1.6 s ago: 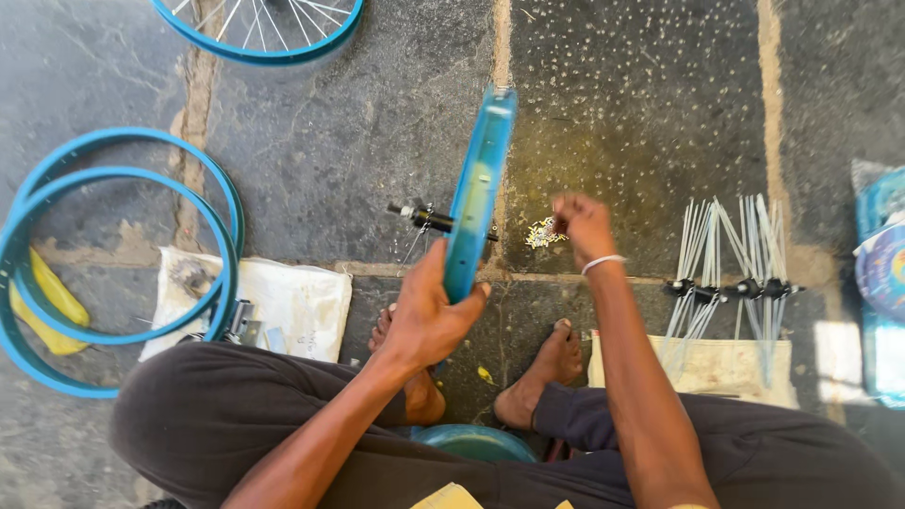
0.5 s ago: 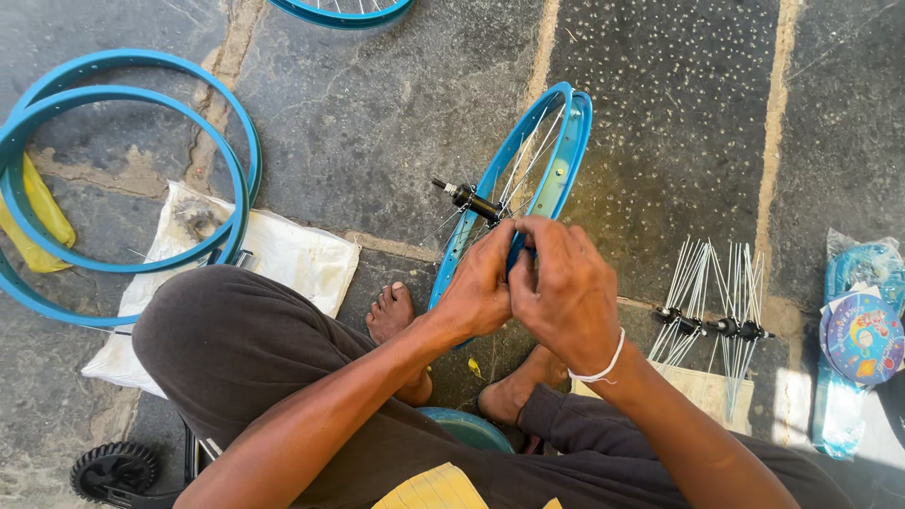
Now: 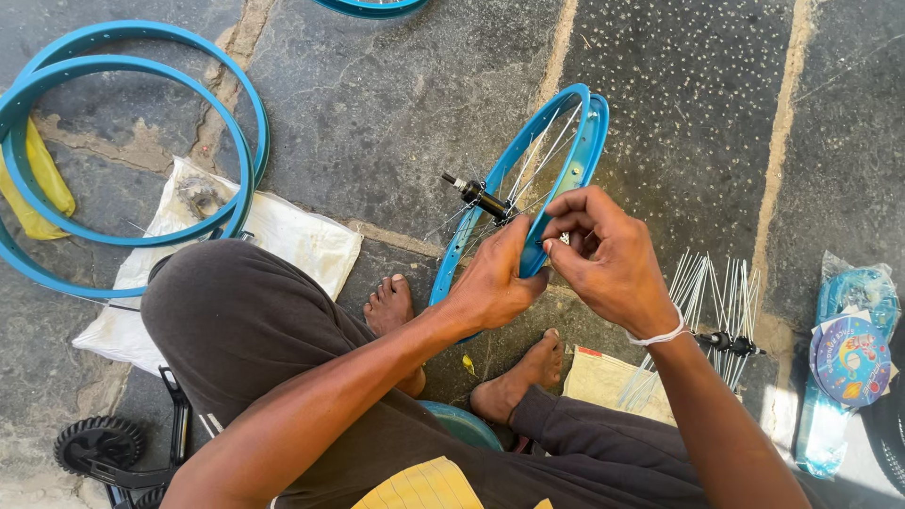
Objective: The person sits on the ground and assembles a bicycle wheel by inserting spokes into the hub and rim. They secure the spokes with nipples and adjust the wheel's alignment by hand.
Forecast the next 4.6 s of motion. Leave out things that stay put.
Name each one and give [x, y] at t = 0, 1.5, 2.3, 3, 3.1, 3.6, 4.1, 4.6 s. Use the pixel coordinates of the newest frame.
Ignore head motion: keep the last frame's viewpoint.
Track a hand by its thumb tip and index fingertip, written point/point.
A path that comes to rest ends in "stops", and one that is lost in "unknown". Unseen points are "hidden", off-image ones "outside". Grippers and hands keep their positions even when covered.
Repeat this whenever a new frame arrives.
partly spoked blue bicycle wheel: [518, 205] [513, 205] [512, 205] [506, 209] [507, 206] [502, 204] [497, 204] [499, 193]
left hand: [545, 273]/[537, 240] [548, 269]/[537, 236] [545, 270]/[544, 229] [544, 260]/[542, 210] [541, 265]/[534, 223] [544, 265]/[535, 235] [539, 267]/[539, 217] [467, 233]/[462, 203]
right hand: [548, 244]/[553, 214] [566, 235]/[556, 224] [537, 244]/[537, 215] [531, 236]/[525, 208] [538, 225]/[532, 195] [546, 240]/[537, 213] [535, 240]/[531, 204] [463, 245]/[445, 233]

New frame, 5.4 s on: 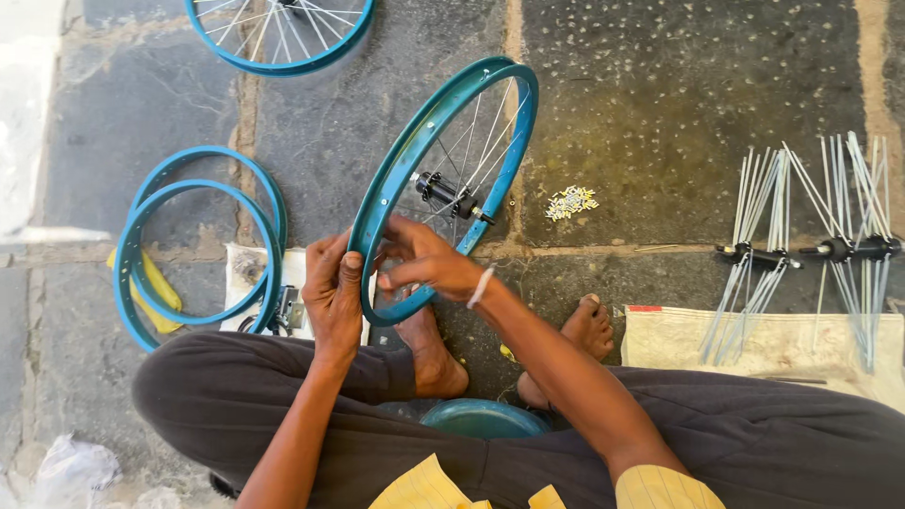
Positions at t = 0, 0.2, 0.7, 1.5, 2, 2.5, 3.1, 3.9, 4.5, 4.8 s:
partly spoked blue bicycle wheel: [443, 191] [464, 189] [468, 227] [472, 221] [467, 214] [469, 204] [468, 210] [257, 237] [365, 239] [375, 253]
left hand: [354, 260]/[356, 232] [373, 267]/[382, 254] [366, 304]/[374, 292] [380, 307]/[391, 292] [381, 301]/[395, 288] [398, 290]/[408, 268] [417, 283]/[428, 260] [141, 392]/[249, 352] [244, 443]/[304, 422] [256, 424]/[313, 417]
right hand: [372, 267]/[359, 256] [494, 192]/[486, 189] [517, 224]/[518, 221] [538, 184]/[542, 169] [556, 138]/[562, 124] [551, 98]/[549, 87] [545, 106]/[540, 94] [460, 158]/[462, 141] [443, 157]/[447, 140] [460, 159]/[463, 136]

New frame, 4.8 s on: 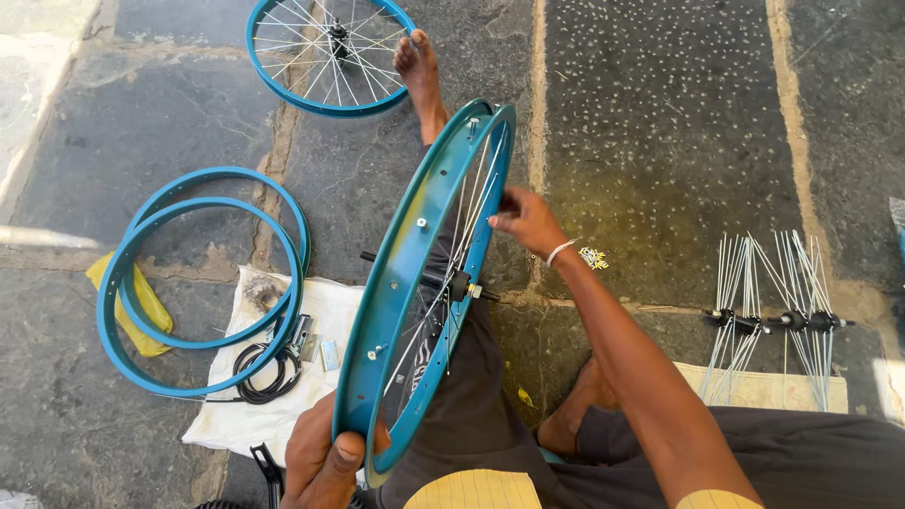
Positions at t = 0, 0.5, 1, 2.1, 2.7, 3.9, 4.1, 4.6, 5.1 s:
partly spoked blue bicycle wheel: [427, 286] [420, 277] [423, 279] [454, 252] [435, 251] [413, 243] [423, 243] [461, 260] [452, 252]
left hand: [343, 427]/[374, 435] [352, 408]/[382, 415] [353, 392]/[392, 398] [349, 341]/[334, 292] [328, 333]/[311, 289] [439, 362]/[401, 352] [454, 374]/[413, 362] [454, 384]/[425, 369] [468, 387]/[426, 344]
right hand: [492, 213]/[495, 194] [485, 187]/[484, 175] [493, 151]/[491, 137] [398, 351]/[367, 313] [373, 331]/[351, 323] [383, 321]/[380, 298] [374, 320]/[374, 288] [382, 192]/[376, 170] [468, 358]/[451, 337]

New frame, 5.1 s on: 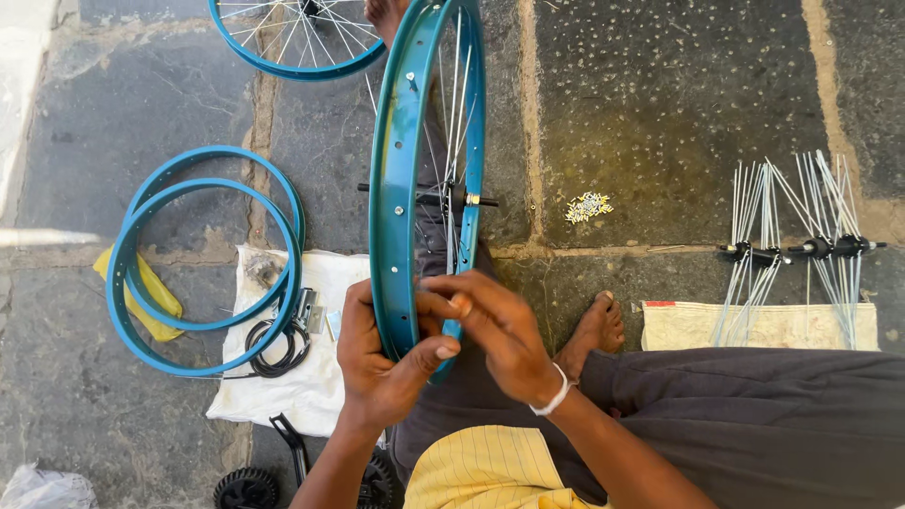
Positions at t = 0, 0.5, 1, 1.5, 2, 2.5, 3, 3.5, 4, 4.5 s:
partly spoked blue bicycle wheel: [427, 191] [424, 184] [415, 178] [392, 189] [410, 190] [428, 188] [321, 178] [406, 248] [398, 170] [483, 183]
left hand: [452, 332]/[406, 290] [454, 314]/[404, 267] [441, 292]/[391, 245] [417, 313]/[344, 242] [430, 271]/[317, 163] [455, 306]/[416, 237] [408, 350]/[337, 241] [443, 385]/[414, 305] [465, 343]/[405, 262] [516, 196]/[492, 168]
right hand: [457, 303]/[438, 283] [441, 226]/[442, 219] [436, 226]/[438, 219] [402, 275]/[407, 254] [428, 200]/[430, 192] [414, 250]/[404, 222] [602, 225]/[616, 213] [582, 228]/[583, 218] [586, 217]/[597, 207] [626, 157]/[623, 154]

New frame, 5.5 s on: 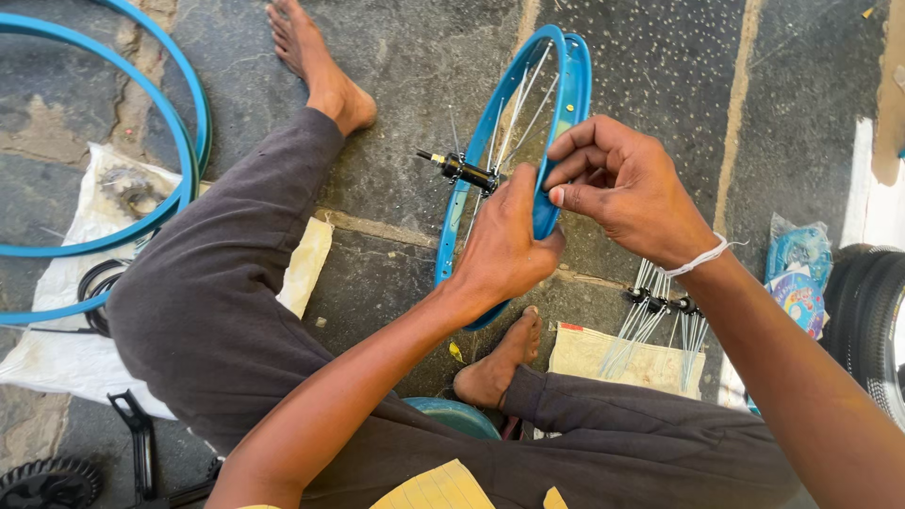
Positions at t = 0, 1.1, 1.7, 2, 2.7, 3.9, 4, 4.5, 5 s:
partly spoked blue bicycle wheel: [511, 177] [503, 184] [496, 176] [503, 173] [498, 174] [516, 198] [516, 198] [492, 215] [487, 213]
left hand: [550, 229]/[537, 194] [503, 179]/[486, 183] [451, 168]/[448, 138] [447, 162]/[443, 129] [440, 168]/[433, 137] [553, 260]/[508, 229] [551, 258]/[519, 226] [552, 252]/[522, 231] [537, 251]/[509, 233]
right hand: [555, 194]/[553, 158] [510, 183]/[490, 186] [445, 156]/[415, 179] [438, 166]/[407, 156] [447, 176]/[426, 160] [501, 256]/[503, 247] [501, 258]/[504, 251] [487, 251]/[489, 239] [546, 215]/[536, 203]

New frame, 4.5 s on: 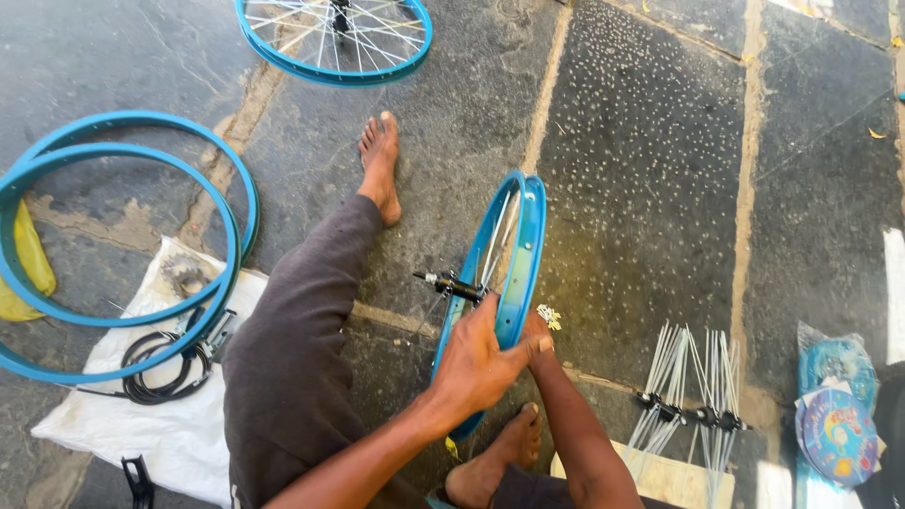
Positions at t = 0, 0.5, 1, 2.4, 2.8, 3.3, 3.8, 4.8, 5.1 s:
partly spoked blue bicycle wheel: [488, 297] [484, 295] [488, 304] [431, 317] [435, 316] [441, 309] [462, 302] [459, 273] [457, 262]
left hand: [544, 336]/[518, 313] [531, 334]/[506, 314] [525, 331]/[516, 304] [418, 384]/[421, 377] [419, 381]/[423, 379] [422, 380]/[427, 372] [429, 379]/[433, 378] [408, 302]/[417, 301] [369, 274]/[365, 290]
right hand: [500, 319]/[503, 307] [537, 302]/[527, 289] [509, 323]/[504, 305] [469, 261]/[472, 250] [477, 259]/[478, 245] [486, 226]/[487, 205] [514, 216]/[515, 206] [427, 290]/[412, 279] [391, 284]/[382, 287]

